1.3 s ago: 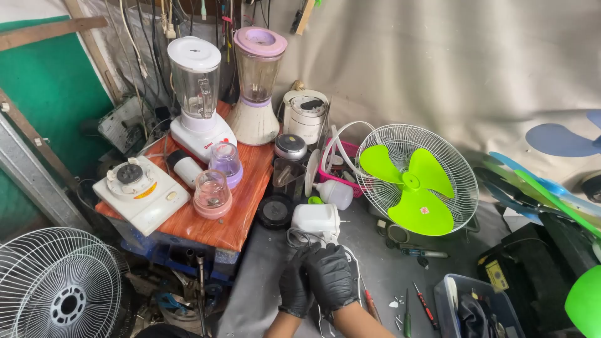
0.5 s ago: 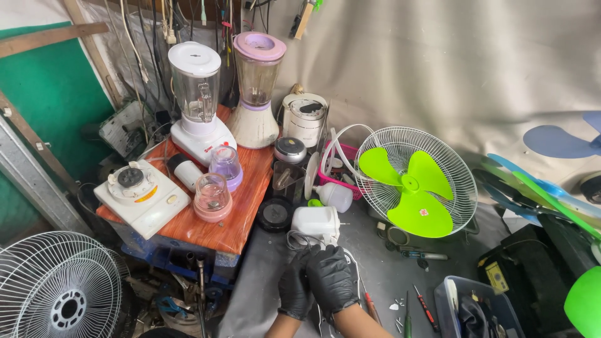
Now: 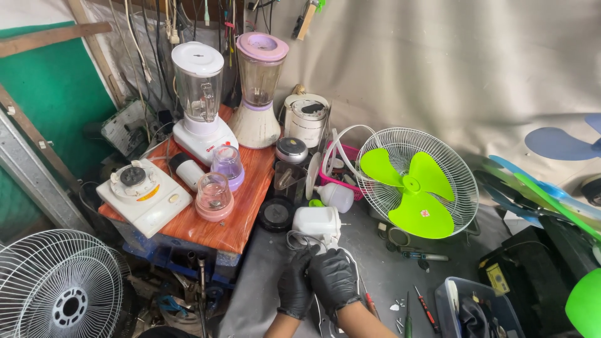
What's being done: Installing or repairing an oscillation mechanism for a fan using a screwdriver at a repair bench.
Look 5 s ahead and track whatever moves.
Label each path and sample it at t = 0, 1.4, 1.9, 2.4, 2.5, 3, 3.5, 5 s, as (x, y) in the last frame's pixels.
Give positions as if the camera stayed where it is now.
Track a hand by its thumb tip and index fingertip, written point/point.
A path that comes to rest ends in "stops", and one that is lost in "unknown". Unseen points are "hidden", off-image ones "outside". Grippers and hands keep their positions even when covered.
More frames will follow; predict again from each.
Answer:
white wall fan body with black base plate: (324, 248) (334, 272) (338, 270) (335, 261) (334, 260) (333, 259) (332, 256) (331, 254)
left hand: (312, 267)/(318, 246) (321, 267)/(324, 246) (326, 266)/(325, 246) (319, 266)/(323, 246) (319, 264)/(323, 248) (320, 256)/(324, 247) (319, 260)/(324, 248) (320, 265)/(323, 247)
right hand: (330, 256)/(330, 265) (382, 277)/(380, 267) (384, 290)/(387, 280) (321, 266)/(322, 277) (321, 265)/(323, 275) (320, 266)/(325, 275) (322, 264)/(323, 271) (323, 261)/(319, 262)

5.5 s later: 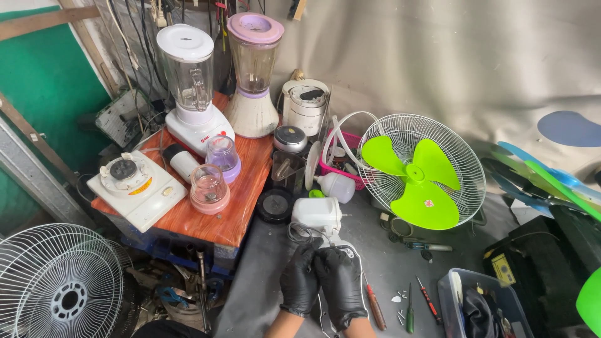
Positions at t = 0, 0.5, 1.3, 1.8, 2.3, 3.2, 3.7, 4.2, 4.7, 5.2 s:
white wall fan body with black base plate: (330, 248) (330, 247) (330, 245) (330, 245) (329, 244) (335, 262) stops
large red-brown handled screwdriver: (372, 300) (372, 300) (372, 300) (372, 300) (372, 300) (372, 300) (379, 295) (368, 289) (353, 282) (348, 281)
right hand: (317, 256)/(314, 258) (318, 257)/(319, 263) (330, 253)/(327, 261) (323, 248)/(323, 256) (314, 252)/(319, 259) (380, 288)/(380, 282) (376, 295)/(373, 302) unknown

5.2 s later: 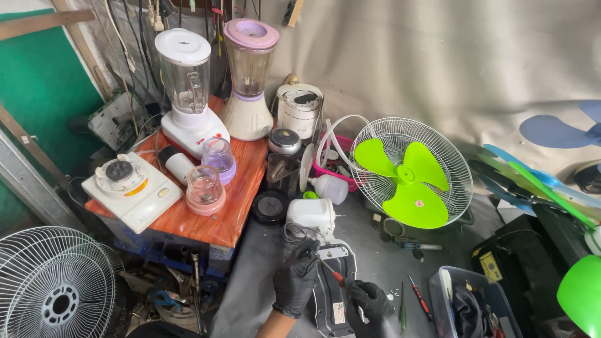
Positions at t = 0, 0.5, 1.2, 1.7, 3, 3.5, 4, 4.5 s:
large red-brown handled screwdriver: (340, 279) (329, 269) (324, 268) (319, 266) hidden hidden (324, 274) (325, 273)
right hand: (355, 302)/(345, 283) (328, 279)/(328, 279) (346, 284)/(326, 279) (331, 277)/(324, 275) (329, 277)/(328, 274) (326, 276)/(326, 270) (329, 270)/(332, 270) (327, 264)/(337, 273)

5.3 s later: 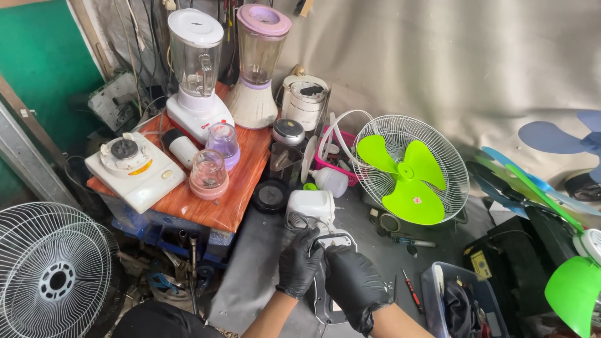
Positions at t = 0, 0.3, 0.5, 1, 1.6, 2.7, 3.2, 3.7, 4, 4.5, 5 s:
right hand: (322, 259)/(327, 261) (340, 272)/(333, 265) (332, 259)/(334, 264) (326, 253)/(334, 257) (328, 257)/(335, 260) (340, 262)/(337, 258) (349, 273)/(339, 266) (341, 263)/(336, 259) (340, 272)/(333, 265) (332, 264)/(331, 262) (342, 276)/(333, 255)

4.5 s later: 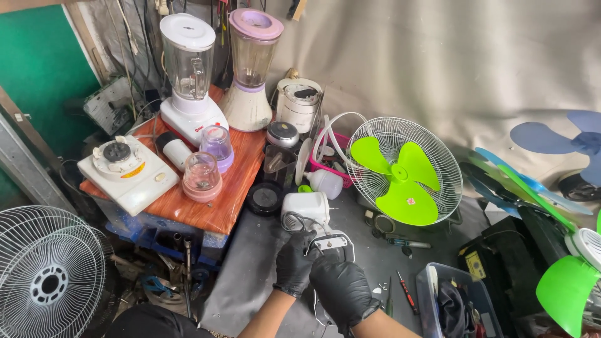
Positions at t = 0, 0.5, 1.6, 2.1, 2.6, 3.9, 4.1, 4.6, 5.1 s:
large red-brown handled screwdriver: (322, 253) (323, 255) hidden hidden (323, 266) (363, 276) stops
left hand: (315, 250)/(315, 234) (314, 248)/(315, 234) (313, 248)/(315, 233) (311, 248)/(313, 235) (307, 246)/(309, 233) (334, 283)/(311, 252) (330, 281)/(311, 250) (325, 285)/(308, 254) (345, 270)/(313, 233)
right hand: (325, 266)/(324, 264) (334, 278)/(326, 257) (333, 271)/(327, 266) (335, 278)/(325, 265) (324, 267)/(327, 272) (354, 282)/(355, 275) (356, 287)/(355, 277) (340, 267)/(334, 256) (340, 272)/(335, 263)

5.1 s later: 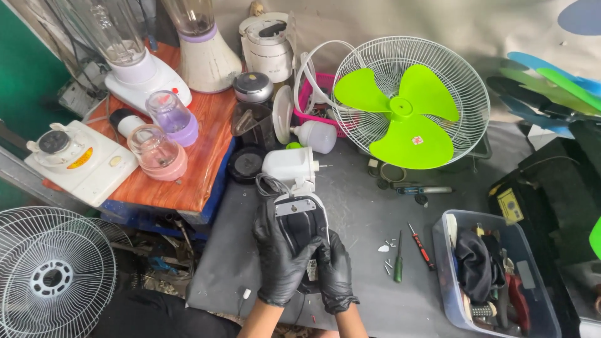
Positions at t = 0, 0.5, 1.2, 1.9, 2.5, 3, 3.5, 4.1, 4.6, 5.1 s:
left hand: (318, 240)/(270, 203) (333, 232)/(286, 196) (331, 233)/(286, 197) (319, 236)/(283, 178) (302, 229)/(298, 197) (300, 222)/(301, 194) (290, 219)/(304, 191) (293, 220)/(303, 188) (296, 216)/(303, 188) (297, 214)/(303, 189)
right hand: (322, 240)/(319, 230) (347, 252)/(345, 241) (391, 275)/(384, 259) (387, 276)/(382, 257) (387, 262)/(381, 250) (365, 246)/(373, 237) (313, 220)/(324, 210) (307, 220)/(315, 209) (305, 214)/(310, 204) (303, 218)/(300, 214)

